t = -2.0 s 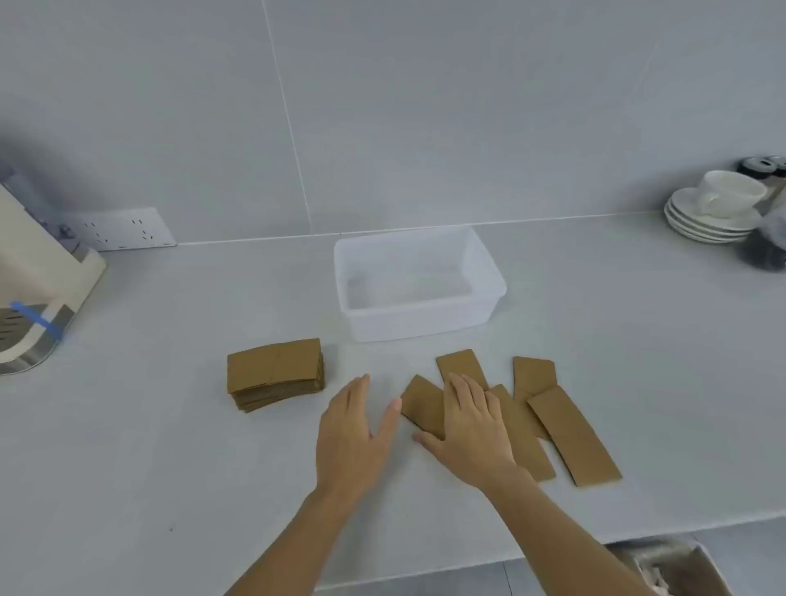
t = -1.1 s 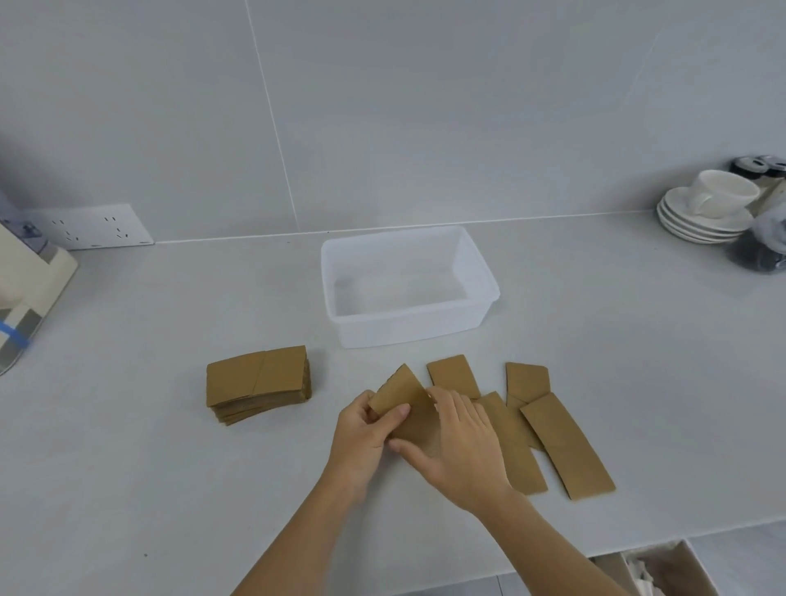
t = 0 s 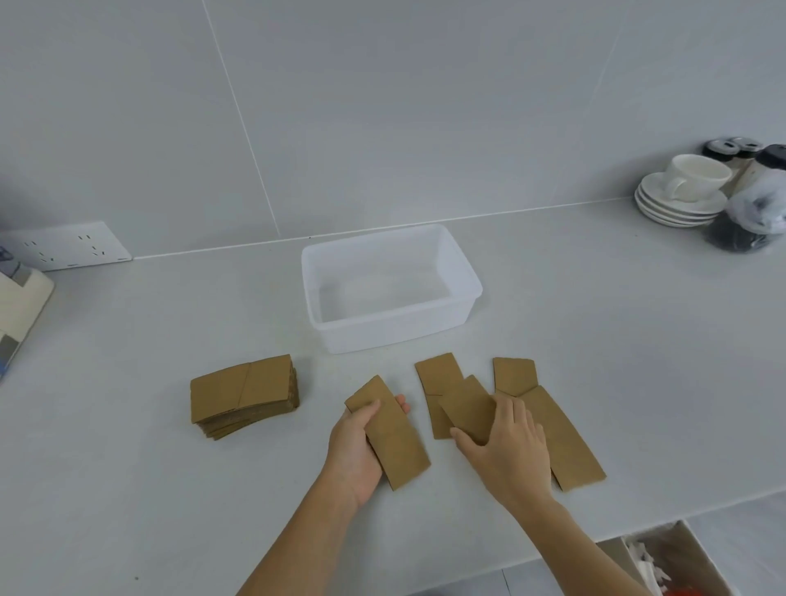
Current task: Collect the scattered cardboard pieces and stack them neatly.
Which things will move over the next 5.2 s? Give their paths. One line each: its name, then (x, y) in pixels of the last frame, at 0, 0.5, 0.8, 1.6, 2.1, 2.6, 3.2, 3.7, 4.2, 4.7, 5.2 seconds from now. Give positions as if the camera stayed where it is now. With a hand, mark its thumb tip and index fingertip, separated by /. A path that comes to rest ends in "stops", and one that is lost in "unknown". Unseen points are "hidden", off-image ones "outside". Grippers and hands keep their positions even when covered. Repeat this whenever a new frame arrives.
brown cardboard sleeve: (389, 431) (371, 415) hidden hidden hidden hidden hidden hidden hidden hidden hidden
brown cardboard sleeve: (474, 412) (401, 419) (391, 423) (380, 431) (389, 421) hidden hidden hidden hidden hidden hidden
brown cardboard sleeve: (441, 391) (441, 391) (441, 391) (443, 387) (422, 372) (395, 398) (466, 394) (501, 408) (509, 420) hidden hidden
brown cardboard sleeve: (561, 439) (561, 439) (561, 439) (561, 439) (561, 439) (561, 439) (561, 439) (542, 424) (507, 394) (460, 408) (450, 415)
left hand: (384, 400)/(390, 390) (407, 397)/(417, 393) (389, 397)/(401, 392) (374, 395)/(383, 386) (359, 364)/(395, 381) (385, 364)/(405, 373) (437, 361)/(448, 366) (460, 370)/(485, 380) (468, 363)/(489, 379) (485, 385)/(486, 386) (455, 384)/(454, 376)
right hand: (454, 424)/(491, 393) (384, 421)/(413, 385) (373, 429)/(394, 391) (431, 404)/(473, 388) (411, 394)/(450, 370) (387, 427)/(414, 388) (484, 409)/(503, 385) (531, 435)/(563, 396) (497, 413)/(525, 363) (453, 419)/(463, 369) (497, 386)/(514, 368)

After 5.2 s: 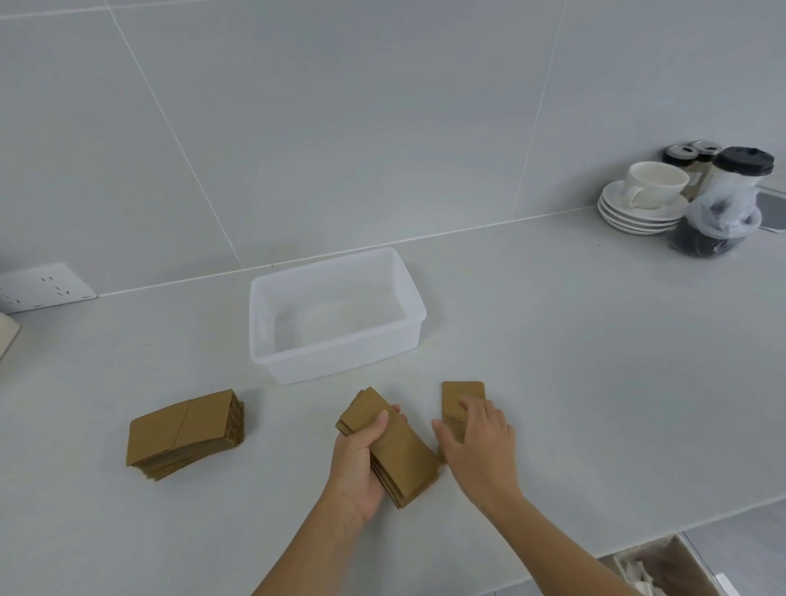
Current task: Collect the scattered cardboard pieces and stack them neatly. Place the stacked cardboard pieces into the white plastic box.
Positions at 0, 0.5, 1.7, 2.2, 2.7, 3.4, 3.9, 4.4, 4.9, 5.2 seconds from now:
brown cardboard sleeve: (462, 409) (454, 410) (364, 417) (350, 417) (323, 418) (213, 413) (186, 414) (184, 413) (187, 412) (192, 414)
left hand: (392, 414)/(395, 404) (388, 415)/(389, 406) (375, 399)/(382, 394) (345, 394)/(350, 379) (312, 400)/(318, 387) (163, 427)/(162, 409) (136, 424)/(124, 404) (141, 426)/(126, 402) (145, 423)/(129, 400) (151, 424)/(136, 405)
right hand: (436, 414)/(458, 393) (439, 432)/(467, 395) (360, 442)/(360, 407) (372, 408)/(391, 377) (344, 430)/(348, 410) (233, 415)/(236, 393) (199, 407)/(205, 387) (199, 397)/(210, 368) (201, 396)/(215, 375) (205, 398)/(223, 376)

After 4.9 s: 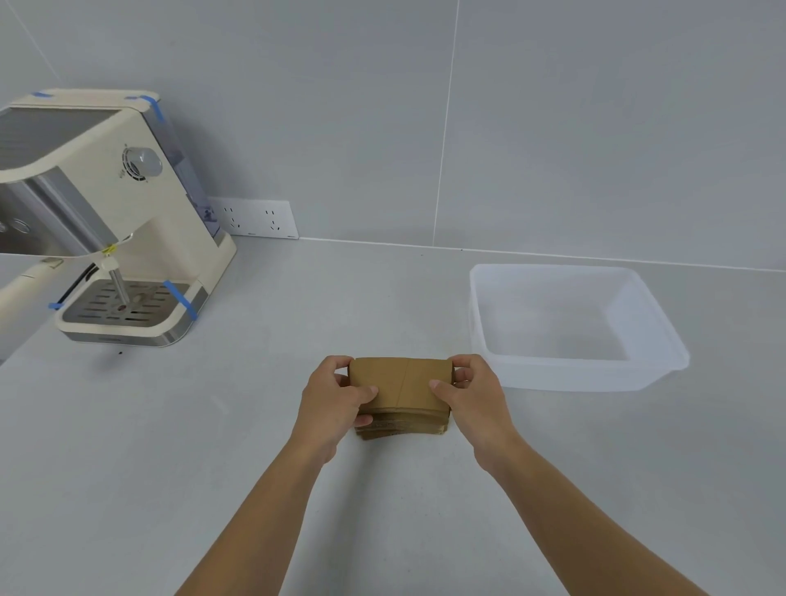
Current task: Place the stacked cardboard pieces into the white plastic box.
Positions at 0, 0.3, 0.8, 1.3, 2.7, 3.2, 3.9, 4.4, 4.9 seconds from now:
stack of brown cardboard sleeves: (402, 425) (402, 425) (402, 399) (406, 397) (397, 413) (401, 412) (403, 412) (398, 418) (396, 413)
left hand: (375, 386)/(359, 357) (375, 387)/(357, 361) (378, 392)/(352, 387) (389, 401)/(383, 387) (367, 402)/(357, 366) (376, 397)/(372, 371) (398, 425)/(382, 385) (392, 522)/(367, 370) (381, 464)/(360, 381)
right hand: (432, 377)/(442, 358) (430, 379)/(444, 360) (430, 375)/(446, 386) (417, 389)/(426, 386) (431, 396)/(427, 379) (431, 395)/(430, 379) (433, 388)/(433, 379) stops

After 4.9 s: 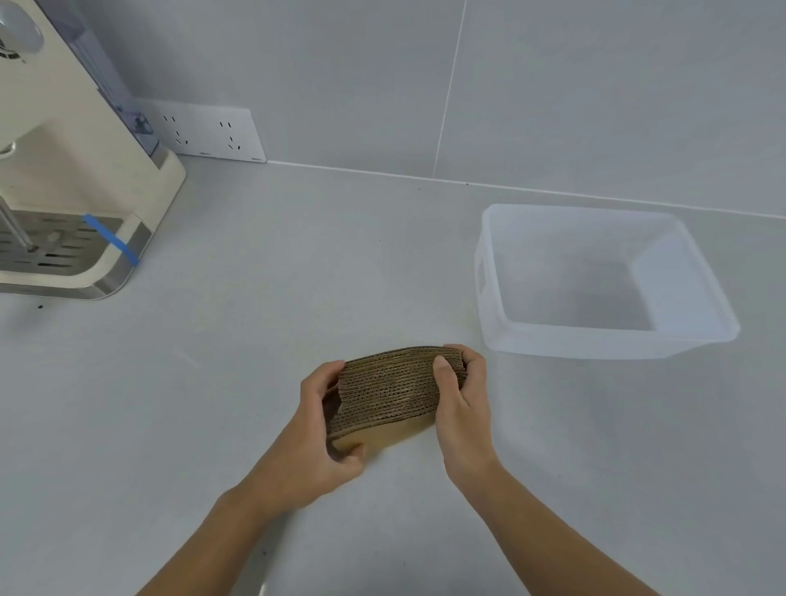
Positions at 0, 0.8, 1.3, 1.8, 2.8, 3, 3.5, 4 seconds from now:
stack of brown cardboard sleeves: (393, 394) (398, 381) (400, 386) (398, 378) (621, 221) (619, 226) (588, 247) (573, 255)
left hand: (373, 449)/(348, 355) (375, 424)/(352, 335) (368, 425)/(362, 351) (353, 418)/(350, 355) (575, 237)/(572, 235) (585, 228)/(570, 230) (565, 241)/(553, 248) (549, 248)/(540, 256)
right hand: (435, 356)/(437, 347) (422, 428)/(442, 343) (436, 432)/(434, 359) (440, 415)/(457, 345) (706, 229)/(657, 229) (668, 229)/(653, 239) (618, 240)/(618, 250) (603, 245)/(593, 256)

